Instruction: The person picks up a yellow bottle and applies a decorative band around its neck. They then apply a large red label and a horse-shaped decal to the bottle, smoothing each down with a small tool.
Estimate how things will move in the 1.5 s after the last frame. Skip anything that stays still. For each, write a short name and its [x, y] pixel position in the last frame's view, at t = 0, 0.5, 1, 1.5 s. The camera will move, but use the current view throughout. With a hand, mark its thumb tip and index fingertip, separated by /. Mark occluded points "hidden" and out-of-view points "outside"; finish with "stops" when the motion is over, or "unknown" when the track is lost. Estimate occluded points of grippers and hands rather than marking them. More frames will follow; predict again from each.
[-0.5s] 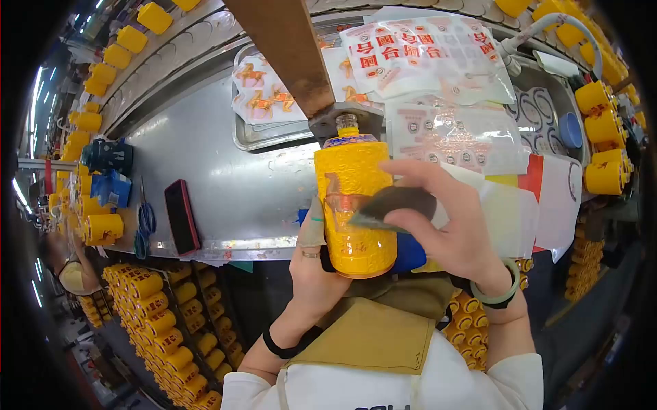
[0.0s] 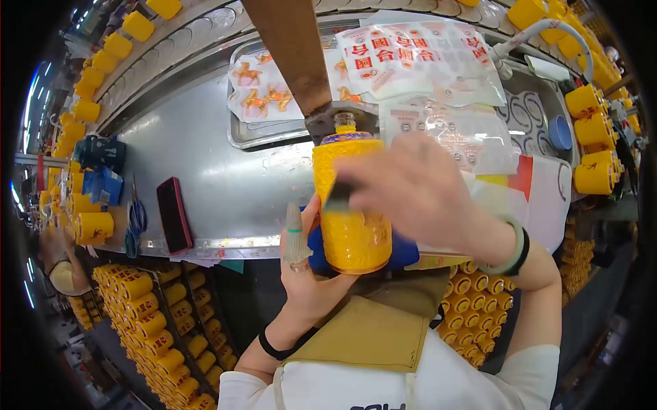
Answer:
small dark green scraper: [340, 195] [373, 185] [398, 172] [448, 161]
left hand: [367, 258]/[309, 201] [361, 255]/[317, 200] [352, 254]/[332, 214] [375, 261]/[316, 199]
right hand: [361, 198]/[346, 176] [385, 188]/[387, 164] [401, 180]/[406, 158] [453, 166]/[469, 151]

